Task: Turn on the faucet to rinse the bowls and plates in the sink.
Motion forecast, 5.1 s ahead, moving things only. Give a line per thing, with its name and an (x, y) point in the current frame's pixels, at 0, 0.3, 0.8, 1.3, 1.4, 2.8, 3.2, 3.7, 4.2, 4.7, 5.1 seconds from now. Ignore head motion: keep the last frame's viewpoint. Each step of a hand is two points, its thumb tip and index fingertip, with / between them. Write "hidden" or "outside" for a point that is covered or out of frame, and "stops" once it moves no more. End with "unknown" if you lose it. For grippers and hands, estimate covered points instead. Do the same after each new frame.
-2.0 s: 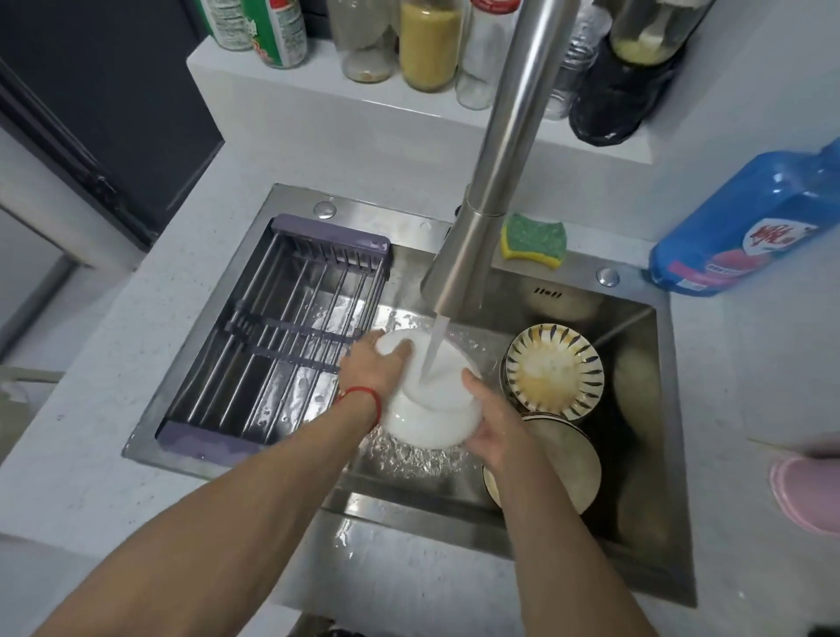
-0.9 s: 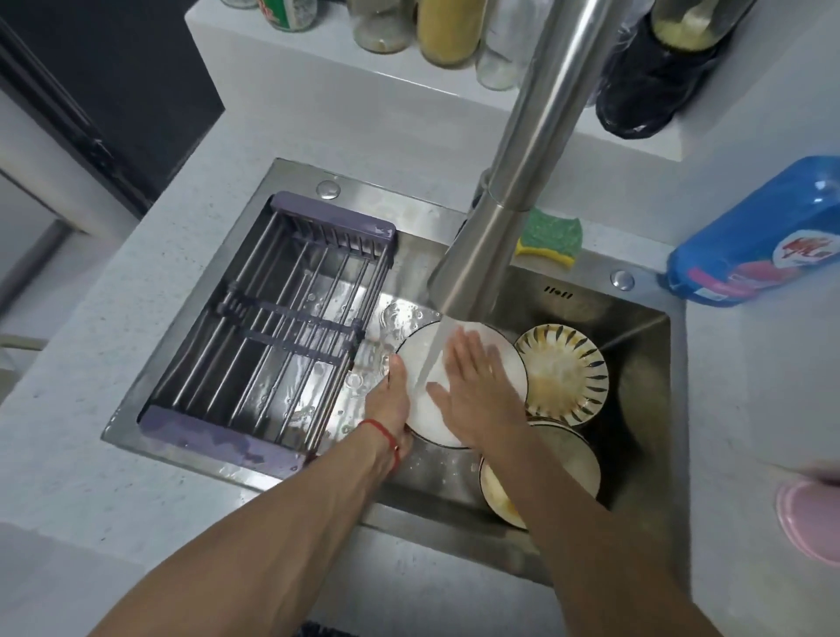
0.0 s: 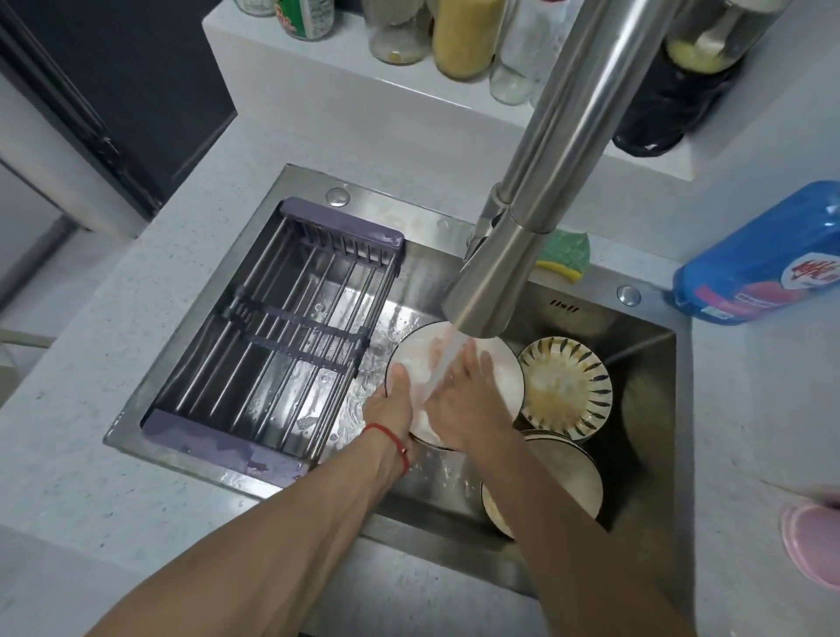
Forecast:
white dark-rimmed plate: (454, 381) (438, 380) (454, 378) (430, 395) (422, 391) (437, 385) (470, 368) (446, 359) (447, 361) (431, 389) (440, 322)
left hand: (405, 356)/(418, 388) (383, 353)/(393, 391) (430, 364)/(418, 344) (443, 394)/(417, 370) (447, 387)/(428, 365) (408, 358)/(415, 371) (400, 345)/(436, 357) (383, 328)/(411, 357) (477, 321)/(434, 316) (430, 379)/(398, 361) (452, 353)/(434, 316)
right hand: (422, 380)/(441, 343) (448, 452)/(425, 412) (445, 384)/(451, 376) (469, 356)/(477, 362) (417, 334)/(437, 336) (406, 424)/(419, 407) (399, 379)/(407, 342) (401, 410)/(395, 377) (426, 408)/(429, 394) (470, 388)/(457, 392) (459, 331)/(454, 336)

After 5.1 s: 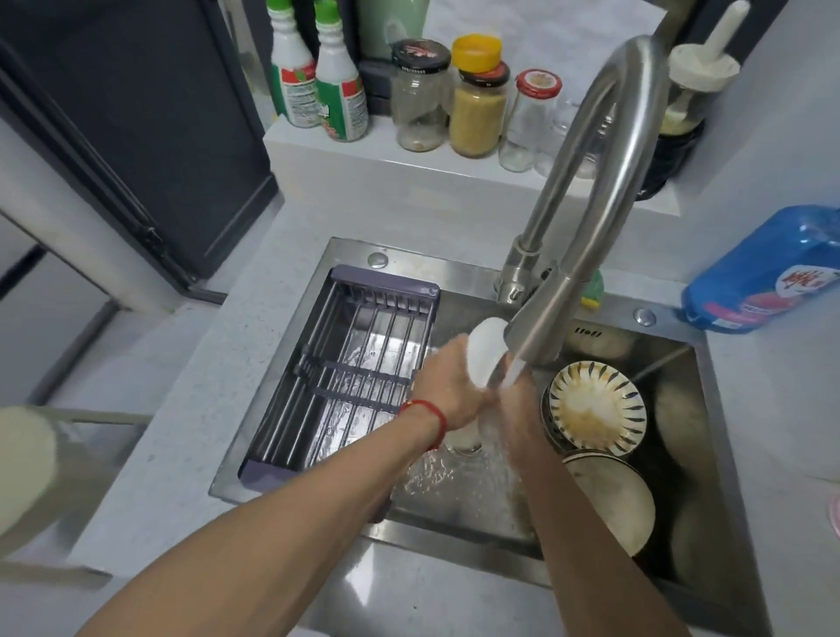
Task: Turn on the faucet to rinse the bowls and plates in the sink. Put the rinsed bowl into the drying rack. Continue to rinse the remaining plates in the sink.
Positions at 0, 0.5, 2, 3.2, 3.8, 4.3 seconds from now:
white dark-rimmed plate: (484, 357) (323, 315) (309, 322) stops
white dark-rimmed plate: (606, 503) (606, 503) (586, 489) (476, 405) (488, 398) (490, 399)
left hand: (504, 382)/(482, 352) (329, 319)/(301, 285) (491, 475)/(493, 472) (421, 399)/(437, 411) (428, 390)/(454, 407) (494, 357)/(490, 387)
right hand: (502, 363)/(495, 369) (486, 397)/(465, 411) (621, 445)/(617, 440) (472, 460)/(459, 454) (466, 462)/(455, 448) (492, 438)/(493, 432)

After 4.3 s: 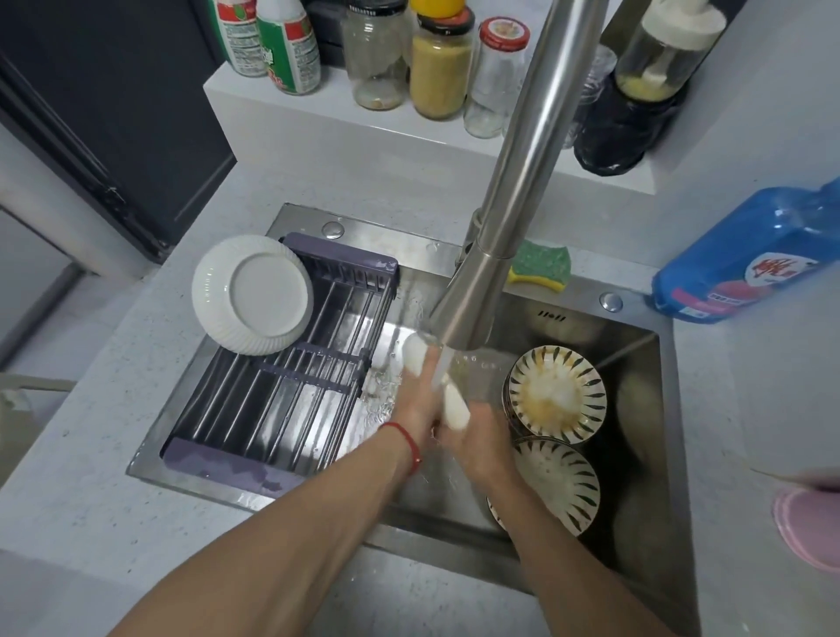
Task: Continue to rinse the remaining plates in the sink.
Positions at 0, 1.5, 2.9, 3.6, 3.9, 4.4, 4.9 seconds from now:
white dark-rimmed plate: (437, 384) hidden (444, 388) (444, 379) (454, 379) (441, 379) (458, 401)
left hand: (443, 339)/(444, 370) (443, 401)/(423, 375) (390, 365)/(416, 376) (381, 374)/(423, 386) (397, 370)/(434, 384) (402, 364)/(402, 379) (430, 365)/(418, 364)
right hand: (439, 424)/(440, 418) (396, 348)/(409, 351) (436, 402)/(460, 377) (406, 426)/(395, 419) (412, 379)/(425, 342) (491, 436)/(445, 382) (461, 406)/(465, 388)

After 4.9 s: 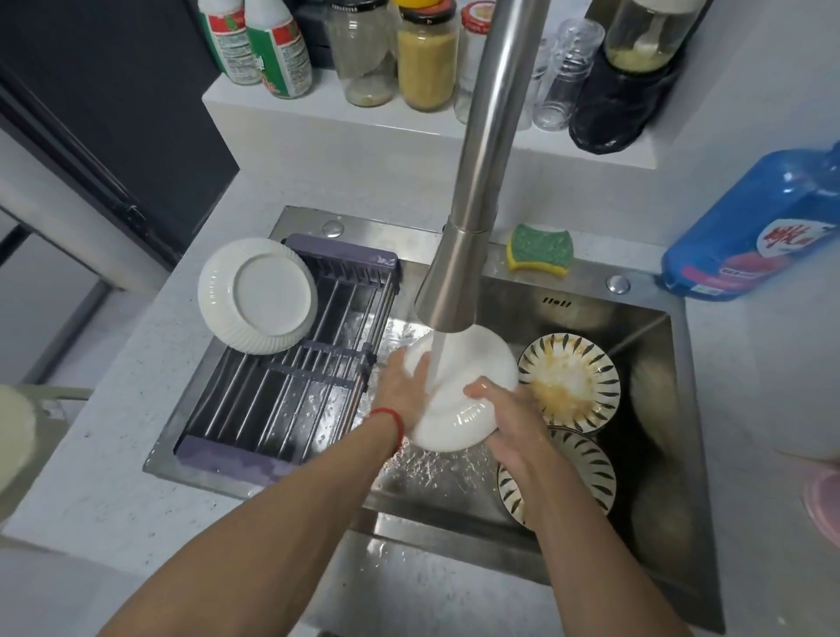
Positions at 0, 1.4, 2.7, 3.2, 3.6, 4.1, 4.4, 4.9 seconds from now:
white dark-rimmed plate: (457, 389) (456, 385) (437, 365) (459, 373) (439, 365) (302, 292) (290, 300) (270, 297)
blue-striped plate: (562, 479) (562, 479) (562, 479) (562, 479) (562, 479) (562, 479) (562, 479) (546, 485)
left hand: (432, 357)/(422, 357) (426, 344)/(427, 366) (368, 337)/(408, 361) (452, 348)/(423, 338) (432, 362)/(412, 339) (298, 287)/(272, 263) (287, 290)/(258, 271) (270, 281)/(249, 260)
right hand: (463, 395)/(468, 378) (477, 360)/(476, 364) (436, 442)/(418, 404) (446, 375)/(456, 367) (471, 367)/(471, 375) (435, 348)/(416, 354) (461, 401)/(442, 401) (559, 469)/(566, 426)

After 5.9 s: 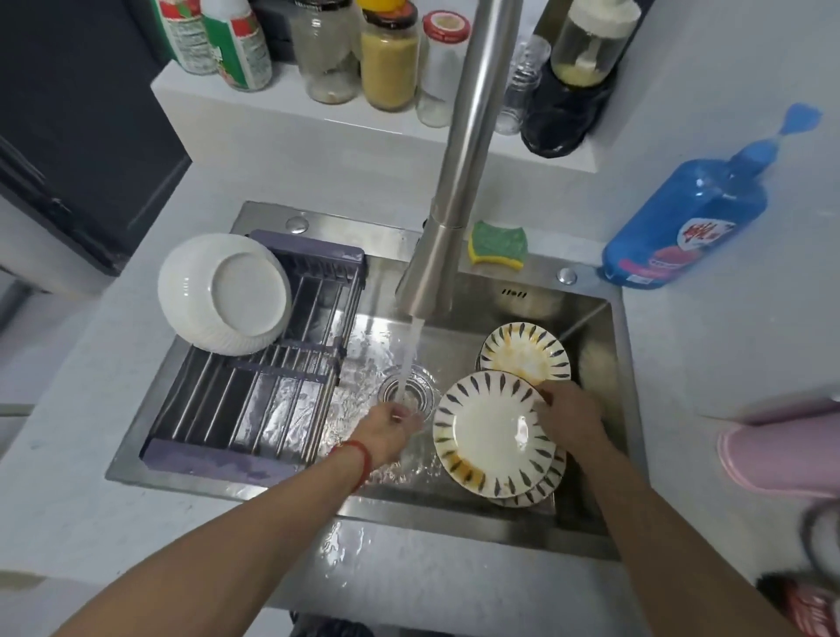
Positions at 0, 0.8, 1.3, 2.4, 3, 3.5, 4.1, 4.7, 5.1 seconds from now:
blue-striped plate: (495, 433) (402, 362) (410, 372) (395, 377) (406, 395) (404, 382) (399, 371) (427, 371) (418, 359)
left hand: (423, 415)/(415, 424) (346, 352)/(376, 358) (348, 371)/(378, 372) (384, 368)/(374, 381) (413, 390)/(408, 369) (398, 378)/(377, 359) (383, 338)/(399, 365) (358, 353)/(404, 367) (354, 342)/(398, 353)
right hand: (540, 400)/(531, 395) (382, 403)/(368, 373) (419, 429)/(402, 389) (405, 370)/(451, 359) (377, 337)/(385, 344) (449, 369)/(435, 380) (404, 414)/(392, 387) (413, 397)/(428, 359) (424, 393)/(437, 353)

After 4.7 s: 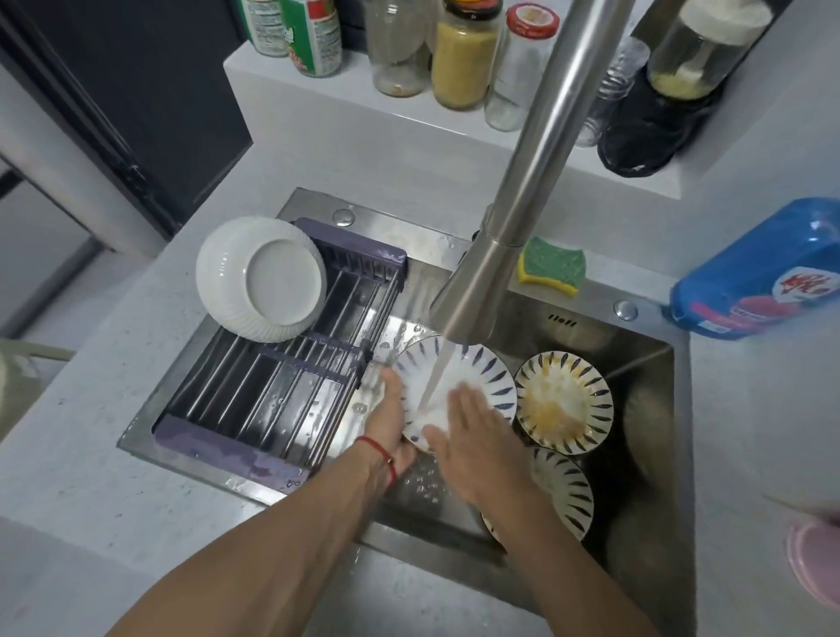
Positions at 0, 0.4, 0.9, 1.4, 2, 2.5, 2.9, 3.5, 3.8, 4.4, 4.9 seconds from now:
blue-striped plate: (454, 393) (447, 378) (446, 398) (453, 407) (419, 410) (433, 418) (437, 411) (434, 392) (442, 380) (440, 389) (454, 389)
left hand: (384, 362)/(430, 382) (382, 349)/(426, 366) (382, 359)/(420, 380) (445, 359)/(427, 366) (440, 423)/(433, 406) (442, 429)/(443, 407) (421, 368)/(405, 359) (380, 366)/(408, 383) (384, 357)/(412, 375) (380, 351)/(406, 376) (446, 362)/(430, 344)
right hand: (435, 419)/(457, 379) (447, 418)/(468, 374) (474, 437)/(456, 373) (432, 429)/(436, 415) (426, 347)/(434, 361) (434, 343)/(426, 355) (488, 398)/(468, 395) (412, 427)/(438, 392) (391, 407)/(384, 372) (467, 445)/(442, 390) (428, 412)/(437, 399)

